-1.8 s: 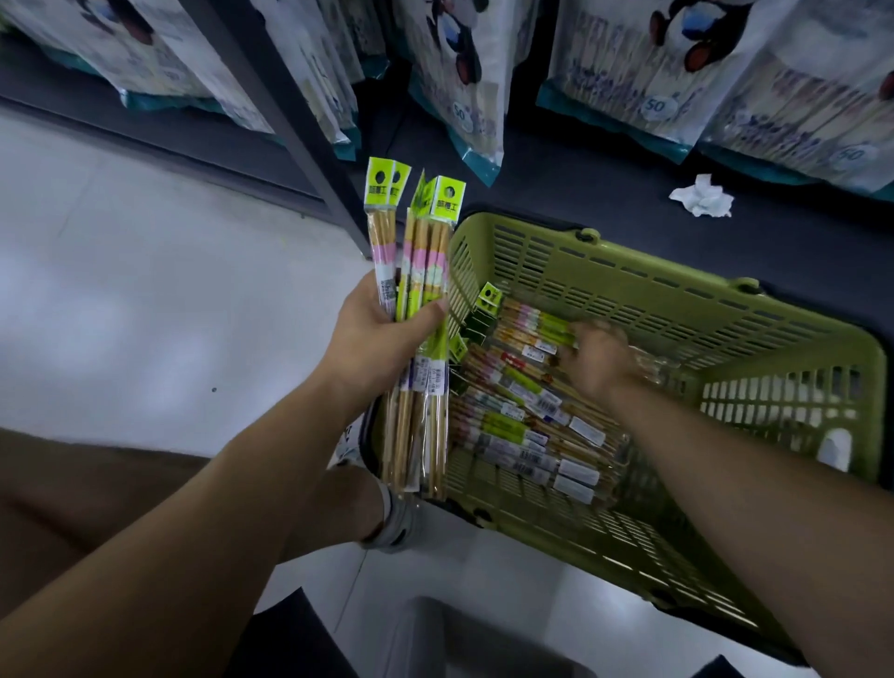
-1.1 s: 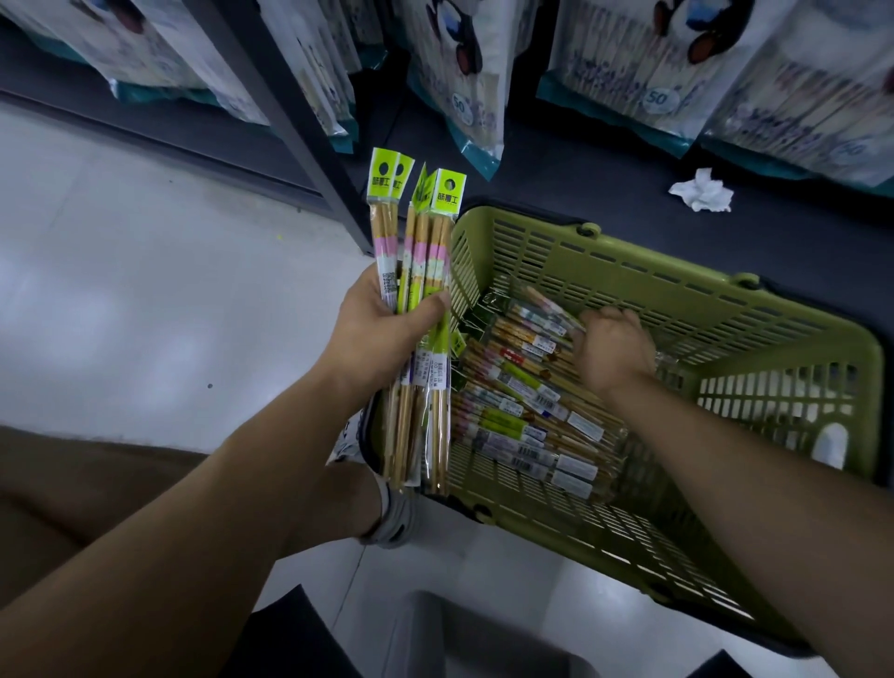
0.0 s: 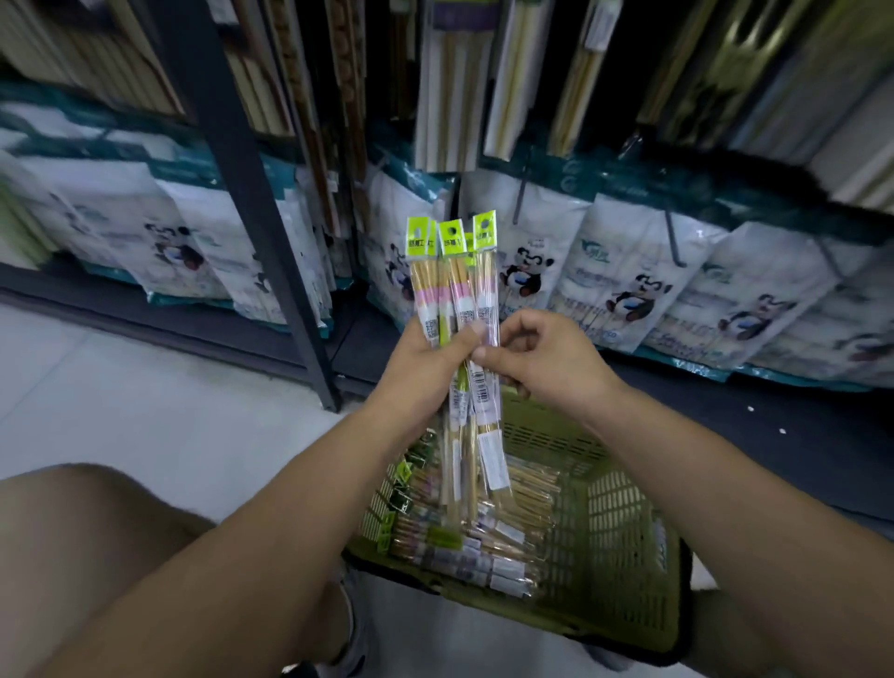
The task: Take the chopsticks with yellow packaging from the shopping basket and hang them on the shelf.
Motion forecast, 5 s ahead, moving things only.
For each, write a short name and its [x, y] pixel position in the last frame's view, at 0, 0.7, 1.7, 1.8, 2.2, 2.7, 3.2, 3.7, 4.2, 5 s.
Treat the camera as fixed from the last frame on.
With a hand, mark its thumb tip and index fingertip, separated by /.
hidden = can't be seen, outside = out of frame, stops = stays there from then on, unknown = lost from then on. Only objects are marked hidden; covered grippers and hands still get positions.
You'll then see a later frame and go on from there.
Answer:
bunch of yellow-tagged chopstick packs: [462, 366] [517, 85] [514, 87] [512, 90] [499, 85] [489, 87] [485, 78] [488, 73] [467, 74] [478, 73]
yellow-tagged chopstick pack: hidden [584, 38] outside outside outside hidden hidden hidden hidden hidden
yellow-tagged chopstick pack: hidden hidden hidden hidden [555, 68] outside outside outside hidden hidden
yellow-tagged chopstick pack: hidden hidden hidden hidden hidden hidden hidden [539, 85] [612, 9] outside
left hand: [485, 324]/[475, 310] [591, 18]/outside [584, 2]/outside [582, 9]/outside [586, 15]/outside outside outside outside outside outside
right hand: [471, 352]/[497, 352] outside outside outside outside outside outside outside outside outside

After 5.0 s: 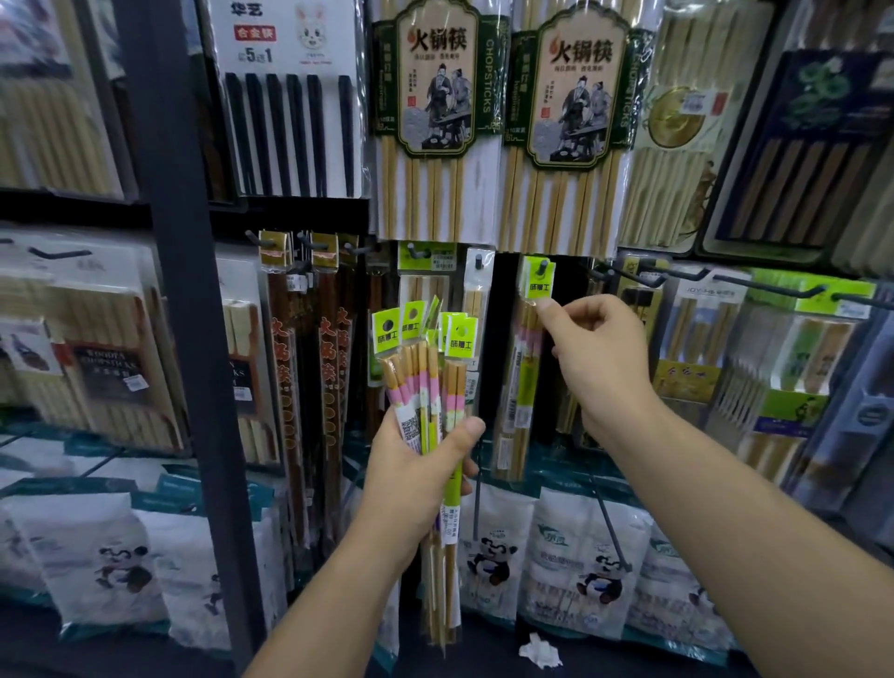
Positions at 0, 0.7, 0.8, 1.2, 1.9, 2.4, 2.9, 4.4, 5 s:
yellow-tagged chopstick pack: hidden [508, 419] [532, 410] [533, 407] [531, 391] hidden hidden hidden hidden
yellow-tagged chopstick pack: hidden hidden hidden hidden hidden [498, 433] [527, 406] hidden hidden
left hand: [478, 423]/[455, 409] [449, 409]/[450, 409] [448, 408]/[445, 403] [462, 412]/[460, 407] [478, 421]/[467, 403] [460, 417]/[458, 412] [467, 417]/[459, 413] [457, 410]/[458, 410] [473, 415]/[473, 415]
right hand: [547, 294]/[554, 316] [543, 291]/[531, 309] [553, 278]/[539, 299] [548, 287]/[539, 313] [475, 356]/[477, 369] [531, 312]/[508, 335] [549, 276]/[533, 309] [552, 280]/[536, 309] [477, 334]/[485, 359]

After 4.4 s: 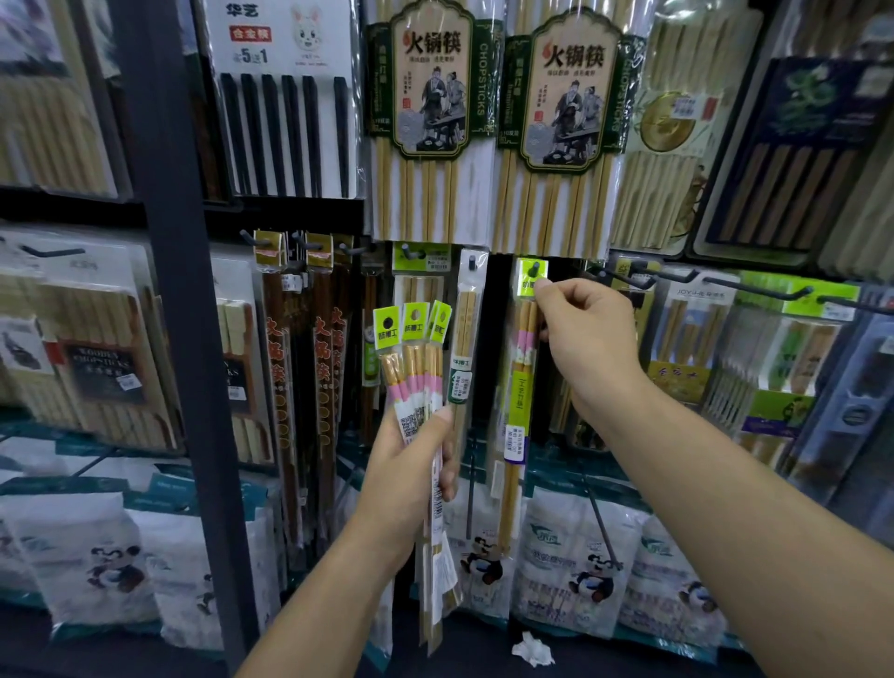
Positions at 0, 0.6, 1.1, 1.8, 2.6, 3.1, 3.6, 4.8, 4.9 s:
bunch of yellow-tagged chopstick packs: [425, 472] [438, 470] [424, 453] [428, 468] [434, 464] [421, 461] [433, 474] [442, 447] [446, 449]
yellow-tagged chopstick pack: hidden [457, 465] [456, 438] [518, 410] [509, 398] hidden hidden hidden hidden
yellow-tagged chopstick pack: hidden hidden hidden hidden [455, 468] [523, 399] [513, 385] hidden hidden
left hand: [450, 409]/[451, 410] [466, 414]/[466, 415] [445, 403]/[459, 399] [444, 404]/[454, 424] [470, 412]/[475, 420] [438, 402]/[463, 407] [446, 416]/[456, 417] [430, 397]/[446, 428] [437, 398]/[454, 429]
right hand: [544, 282]/[528, 310] [470, 334]/[478, 359] [493, 315]/[481, 330] [542, 292]/[531, 321] [483, 331]/[472, 353] [548, 277]/[538, 313] [540, 297]/[538, 317] [545, 290]/[532, 313] [536, 294]/[527, 316]

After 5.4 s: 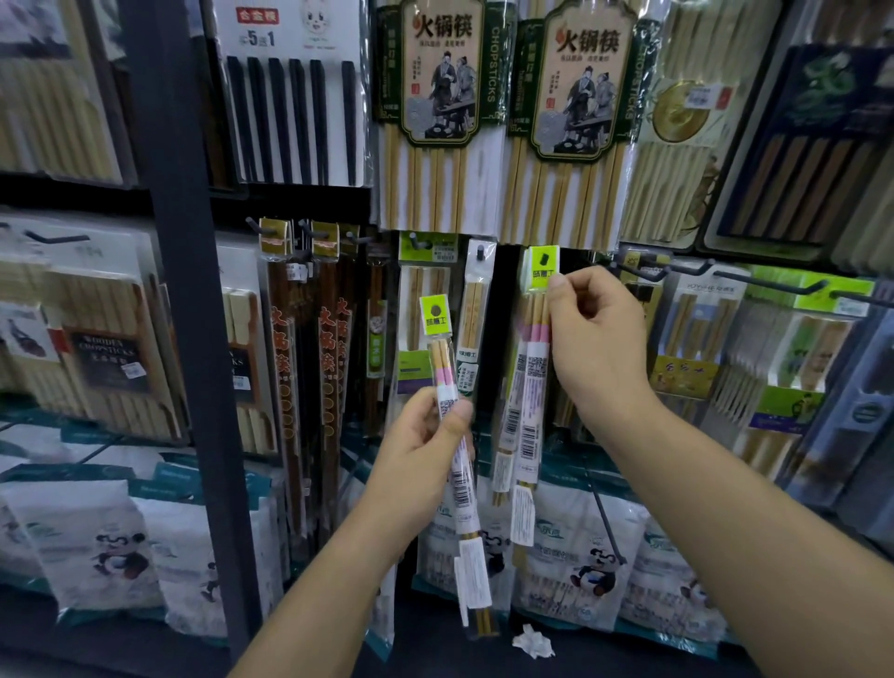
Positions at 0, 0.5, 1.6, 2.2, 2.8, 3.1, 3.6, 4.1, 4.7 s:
bunch of yellow-tagged chopstick packs: [458, 464] [461, 465] [526, 411] [522, 392] [520, 387] [522, 369] [522, 356] [524, 363] hidden
left hand: [469, 403]/[477, 408] [477, 406]/[489, 405] [527, 349]/[528, 344] [524, 372]/[515, 381] [526, 312]/[514, 298] [522, 304]/[516, 297] [517, 311]/[523, 311] [501, 526]/[506, 509] outside
right hand: [556, 275]/[546, 301] [556, 264]/[549, 297] [559, 262]/[552, 289] [552, 288]/[552, 306] [529, 335]/[544, 297] [525, 328]/[542, 294] [532, 325]/[538, 304] [546, 514]/[536, 500] outside

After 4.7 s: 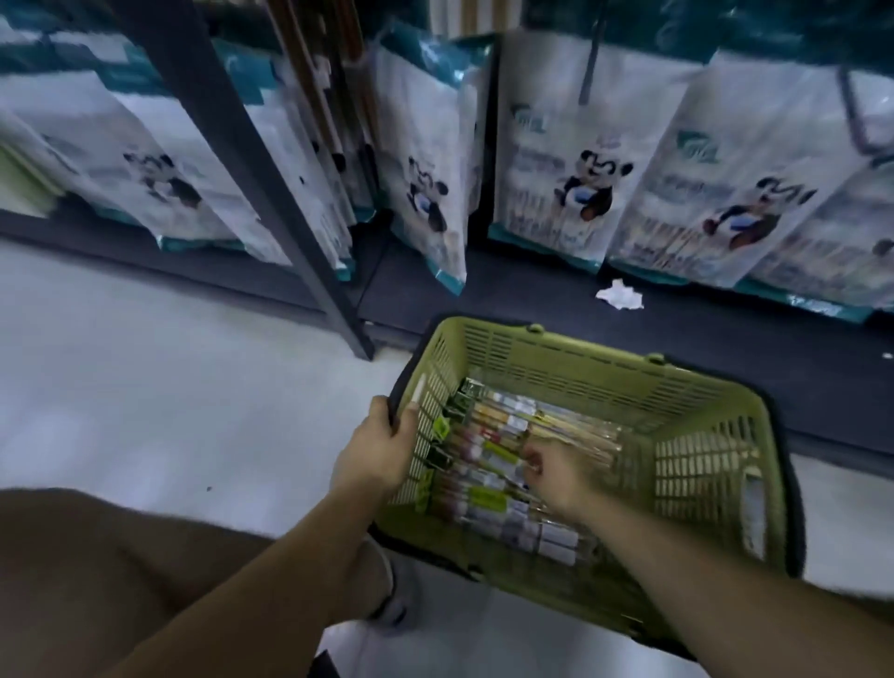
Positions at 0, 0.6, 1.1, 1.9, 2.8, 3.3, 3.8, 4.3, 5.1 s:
small bunch of yellow-tagged chopstick packs: hidden [500, 464] [501, 403] [387, 421] [387, 421] [388, 424] [427, 431] [384, 424] [386, 425]
few yellow-tagged chopstick packs: hidden [496, 503] [496, 503] [496, 503] [500, 511] [518, 457] [452, 440] hidden hidden
yellow-tagged chopstick pack: hidden hidden hidden hidden hidden [503, 550] [503, 550] [503, 550] [496, 528]
left hand: [415, 400]/[401, 425] [418, 398]/[402, 422] [422, 410]/[397, 391] [393, 382]/[402, 410] [395, 381]/[403, 409] [395, 381]/[404, 413] [433, 383]/[447, 390] [404, 385]/[397, 402] [418, 395]/[402, 409]
right hand: [524, 468]/[521, 465] [513, 476]/[521, 465] [503, 436]/[510, 427] [505, 477]/[508, 468] [492, 530]/[503, 512] [512, 467]/[533, 465] [431, 442]/[456, 422] [493, 507]/[495, 498] [499, 527]/[503, 525]

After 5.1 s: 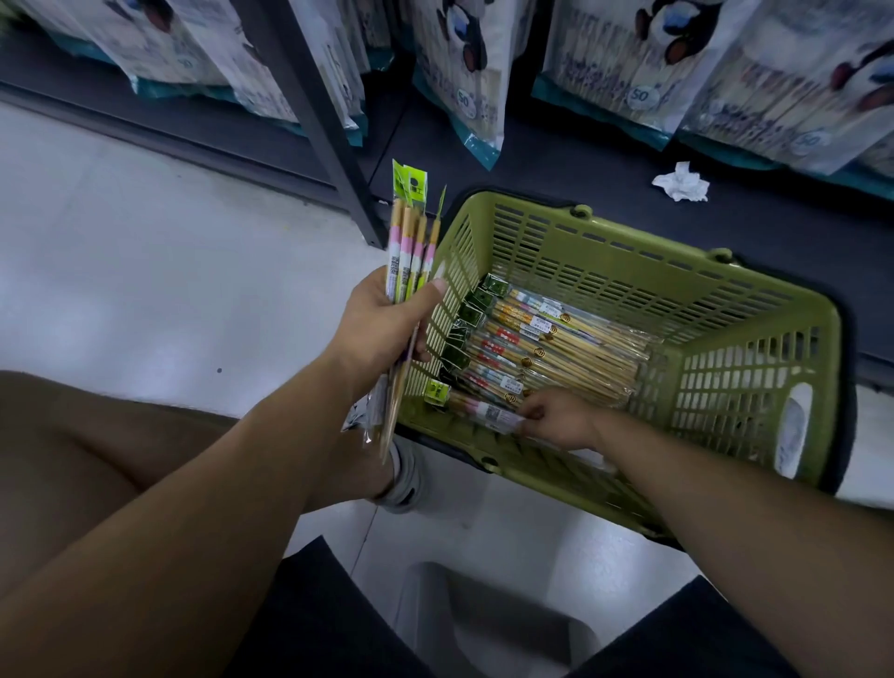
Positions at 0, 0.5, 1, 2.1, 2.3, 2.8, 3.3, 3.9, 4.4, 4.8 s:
small bunch of yellow-tagged chopstick packs: [402, 310] [405, 311] [441, 297] hidden hidden hidden hidden hidden hidden hidden
yellow-tagged chopstick pack: [520, 424] [535, 406] [560, 318] hidden hidden hidden hidden hidden hidden hidden
left hand: [439, 280]/[421, 294] [439, 279]/[423, 291] [469, 259]/[469, 266] unknown
right hand: [512, 426]/[515, 424] [530, 405]/[532, 393] [524, 303]/[525, 292] unknown

